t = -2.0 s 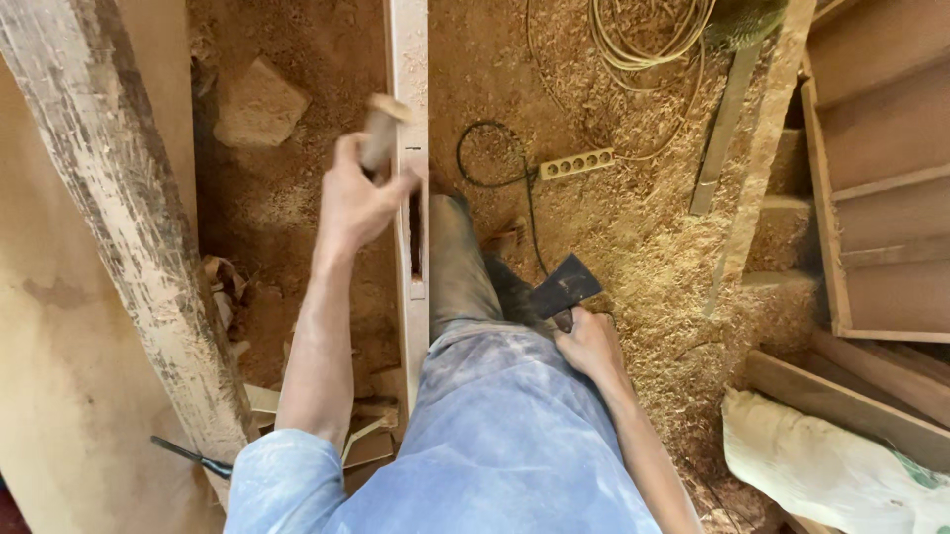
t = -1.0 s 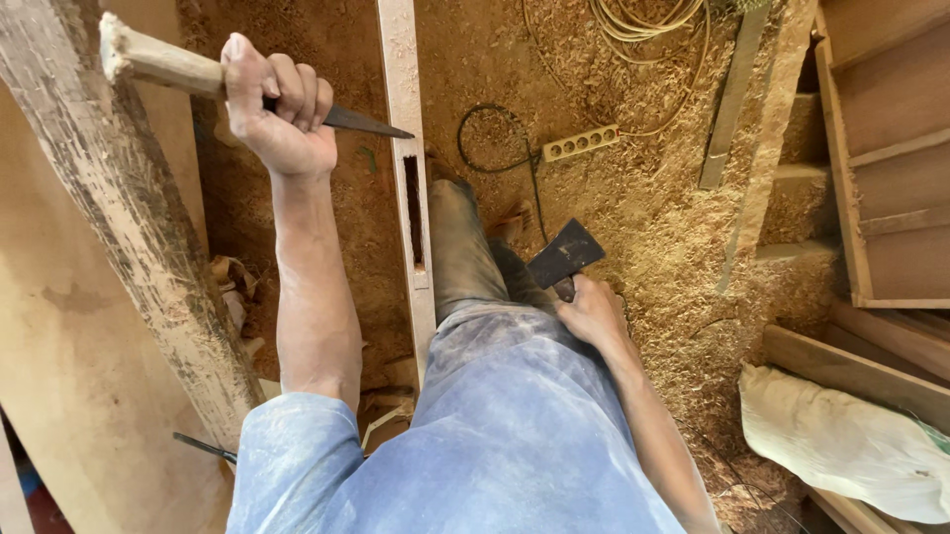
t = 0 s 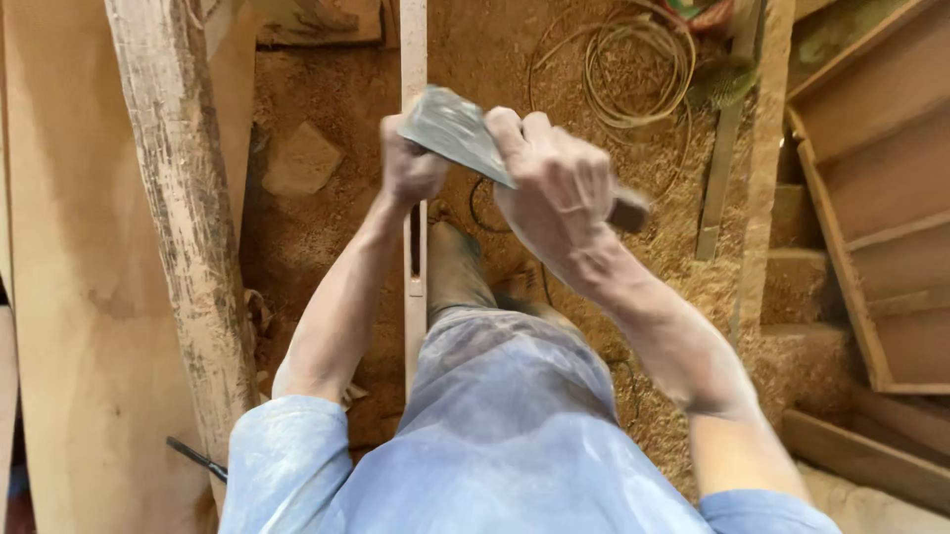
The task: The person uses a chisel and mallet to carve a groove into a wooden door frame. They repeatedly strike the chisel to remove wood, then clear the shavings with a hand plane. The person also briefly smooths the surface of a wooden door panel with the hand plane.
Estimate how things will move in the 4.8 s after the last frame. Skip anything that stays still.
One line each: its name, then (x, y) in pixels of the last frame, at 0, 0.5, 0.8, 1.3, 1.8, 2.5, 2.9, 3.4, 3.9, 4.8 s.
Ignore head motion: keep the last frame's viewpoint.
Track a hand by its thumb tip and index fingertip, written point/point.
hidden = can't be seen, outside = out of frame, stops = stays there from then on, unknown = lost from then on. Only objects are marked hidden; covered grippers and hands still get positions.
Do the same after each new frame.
small hatchet with dark handle: (478, 145) (552, 251) (513, 184) (551, 104) (547, 83) (550, 78) (550, 79) (530, 98) (520, 94) (497, 122)
narrow chisel with wooden handle: (356, 266) (373, 343) (406, 418) (481, 447) (536, 422) (535, 438) (538, 468) (524, 419) (512, 396) (507, 300)
four-panel wooden door: (416, 215) (416, 215) (416, 179) (446, 234) (449, 238) (448, 235) (446, 236) (444, 241) (436, 242) (436, 255)
left hand: (441, 122)/(443, 129) (387, 337)/(380, 324) (429, 403)/(420, 393) (488, 432)/(481, 455) (523, 413)/(521, 408) (519, 426)/(520, 428) (533, 459)/(526, 481) (522, 411)/(511, 426) (499, 387)/(494, 395) (510, 294)/(485, 295)
right hand: (512, 133)/(510, 125) (530, 281)/(546, 279) (486, 207)/(501, 212) (530, 90)/(533, 109) (527, 91)/(535, 89) (533, 89)/(544, 92) (529, 96)/(537, 90) (517, 124)/(515, 110) (504, 120)/(502, 107) (493, 157)/(502, 157)

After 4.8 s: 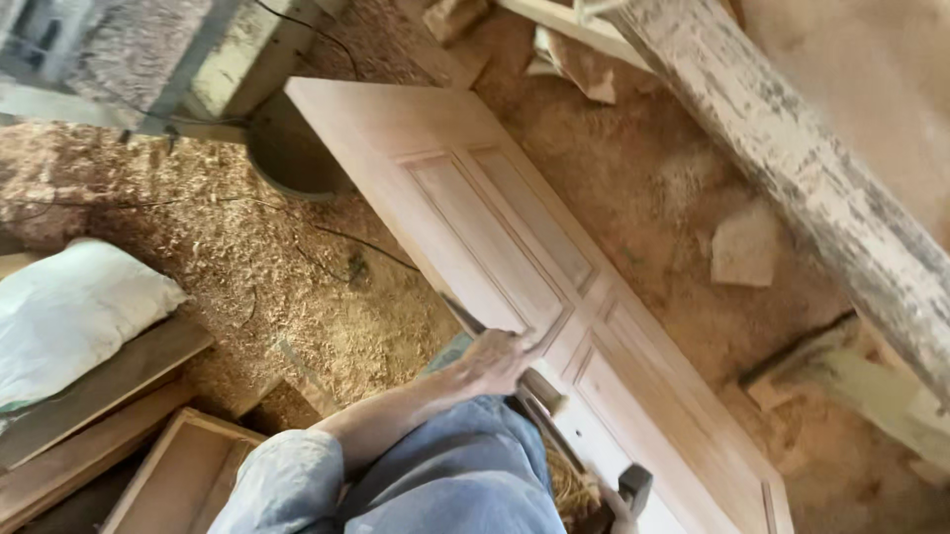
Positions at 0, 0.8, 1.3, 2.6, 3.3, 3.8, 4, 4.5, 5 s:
small hatchet with dark handle: (632, 494) (627, 449) (616, 464) hidden (605, 460) (606, 466) (620, 449) (628, 479) (621, 507)
narrow chisel with wooden handle: (512, 368) (613, 431) (599, 449) hidden (594, 442) (593, 446) (600, 437) (618, 458) (613, 481)
four-panel wooden door: (585, 309) (597, 298) (597, 291) (573, 312) (604, 305) (580, 318) (574, 320) (592, 326) (628, 328)
left hand: (516, 379)/(531, 353) (497, 334)/(487, 280) (422, 252)/(418, 197) (454, 253)/(448, 252) (501, 325)/(489, 264) (498, 340)/(485, 272) (498, 345)/(485, 274) (495, 326)/(491, 294) (449, 341)/(487, 294)
right hand: (614, 463)/(604, 457) (609, 442)/(602, 450) (591, 457)/(593, 465) unknown

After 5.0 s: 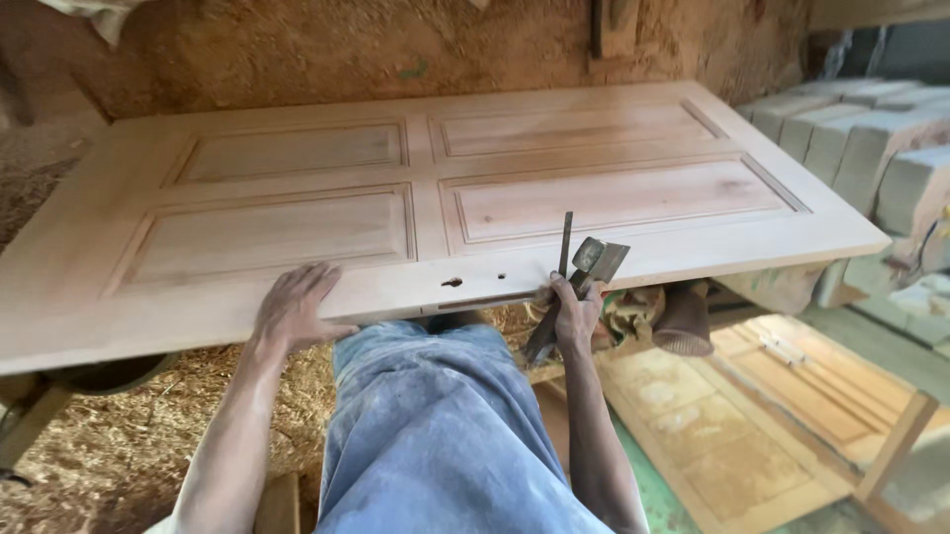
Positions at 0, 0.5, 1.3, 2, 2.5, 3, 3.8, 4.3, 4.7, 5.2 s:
small hatchet with dark handle: (585, 276) (580, 298) (610, 166) (586, 95) (389, 87) (371, 32) (567, 142) (544, 139) (563, 157) (618, 123)
narrow chisel with wooden handle: (563, 267) (558, 292) (582, 151) (557, 76) (328, 94) (309, 26) outside outside outside outside
four-panel wooden door: (423, 174) (432, 178) (442, 173) (323, 165) (271, 252) (271, 252) (389, 136) (399, 140) (404, 141) (405, 152)
left hand: (357, 335)/(337, 269) (352, 354)/(347, 282) (325, 236)/(293, 192) (327, 148)/(278, 110) (384, 99)/(389, 82) (356, 36)/(374, 31) outside outside outside (102, 87)/(97, 104)
right hand: (557, 280)/(558, 287) (552, 302)/(556, 309) (572, 160)/(585, 169) (556, 106)/(562, 105) (388, 127)/(383, 117) (364, 75)/(362, 60) (545, 153)/(544, 150) (522, 149)/(521, 144) (545, 164)/(540, 163) (591, 147)/(595, 140)

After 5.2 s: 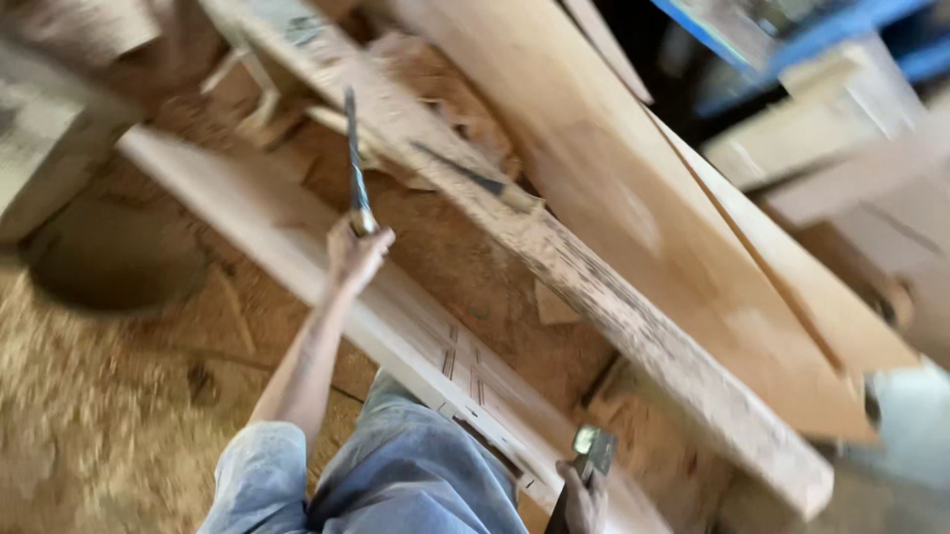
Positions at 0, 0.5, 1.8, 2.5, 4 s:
small hatchet with dark handle: (586, 464) (573, 419) hidden hidden (617, 390)
wide chisel with blue-black blade: (361, 200) (356, 452) outside outside (458, 400)
left hand: (387, 232)/(375, 233) (395, 453)/(388, 456) outside outside (475, 412)/(464, 412)
right hand: (563, 464)/(566, 462) (559, 440)/(570, 430) (600, 460)/(604, 448) (647, 460)/(657, 444) (624, 427)/(627, 406)

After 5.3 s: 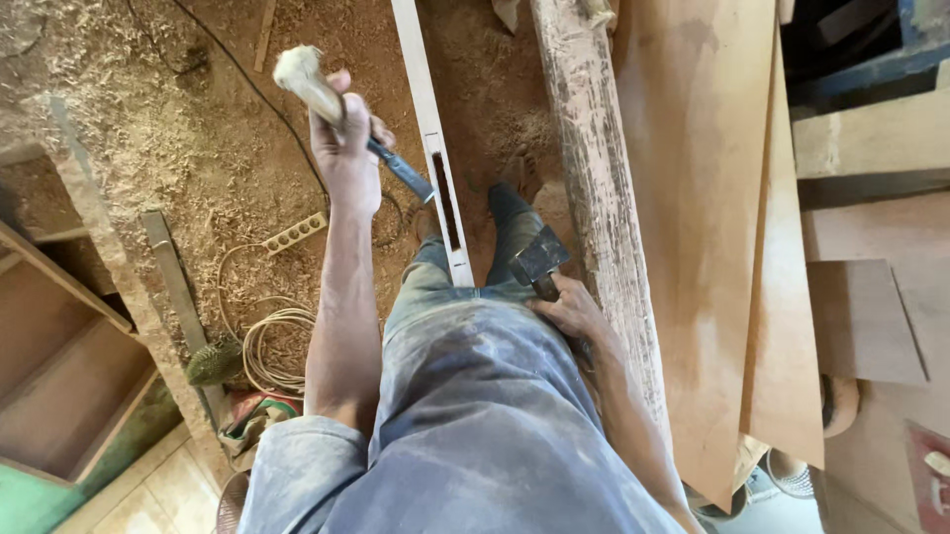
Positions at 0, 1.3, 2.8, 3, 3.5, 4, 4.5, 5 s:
small hatchet with dark handle: (542, 270) (540, 275) (541, 210) (562, 161) (440, 109) (433, 133) (443, 144) (501, 116)
wide chisel with blue-black blade: (364, 136) (342, 119) (376, 107) (381, 107) (401, 122) (394, 142) (388, 161) (371, 90)
left hand: (350, 104)/(348, 88) (329, 87)/(341, 114) (406, 87)/(391, 110) (416, 91)/(399, 114) (437, 110)/(430, 110) (432, 113)/(431, 115) (423, 115)/(422, 115) (402, 103)/(398, 92)
right hand: (530, 303)/(542, 290) (527, 307)/(545, 302) (525, 248)/(543, 236) (514, 197)/(521, 179) (455, 99)/(463, 92) (447, 121)/(450, 108) (459, 139)/(455, 122) (490, 152)/(493, 140)

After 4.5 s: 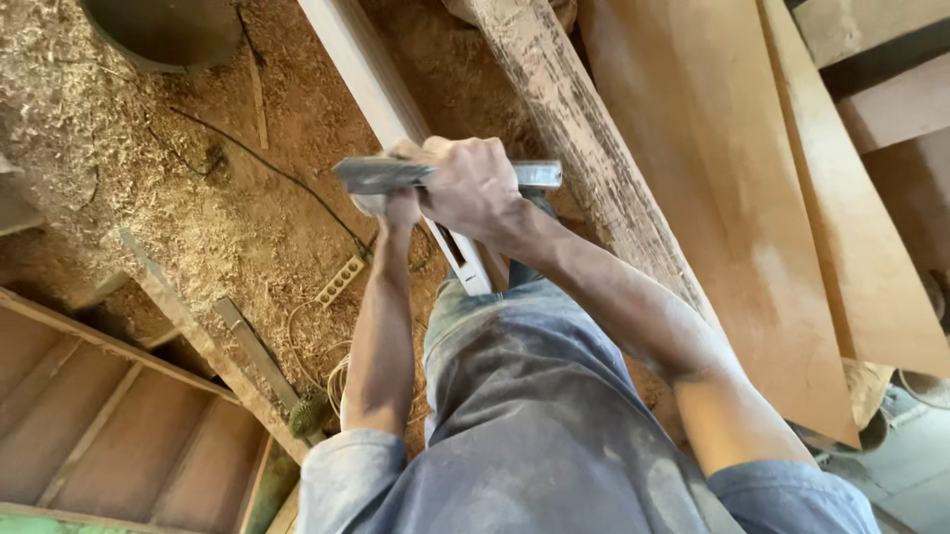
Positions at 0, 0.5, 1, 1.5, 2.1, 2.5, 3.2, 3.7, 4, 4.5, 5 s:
small hatchet with dark handle: (408, 175) (446, 134) (410, 148) (396, 171) (440, 173) (457, 163) (399, 182) (445, 183) (477, 163) (452, 172) (398, 201)
wide chisel with blue-black blade: (378, 200) (345, 140) (353, 163) (357, 152) (362, 138) (366, 157) (361, 158) (358, 159) (359, 172) (365, 186) hidden
left hand: (396, 146)/(396, 146) (376, 140)/(368, 132) (401, 146)/(397, 136) (412, 146)/(414, 154) (384, 128)/(374, 131) (392, 143)/(390, 151) (422, 154)/(421, 161) (385, 144)/(378, 145) (386, 162)/(373, 175) (396, 167)/(399, 172) (405, 177)/(419, 174)
right hand: (420, 166)/(412, 151) (448, 172)/(446, 159) (419, 168)/(425, 164) (421, 160)/(401, 148) (457, 175)/(440, 154) (458, 174)/(459, 147) (421, 172)/(411, 160) (462, 186)/(453, 172) (470, 181)/(485, 165) (455, 177)/(454, 166) (405, 197)/(392, 174)

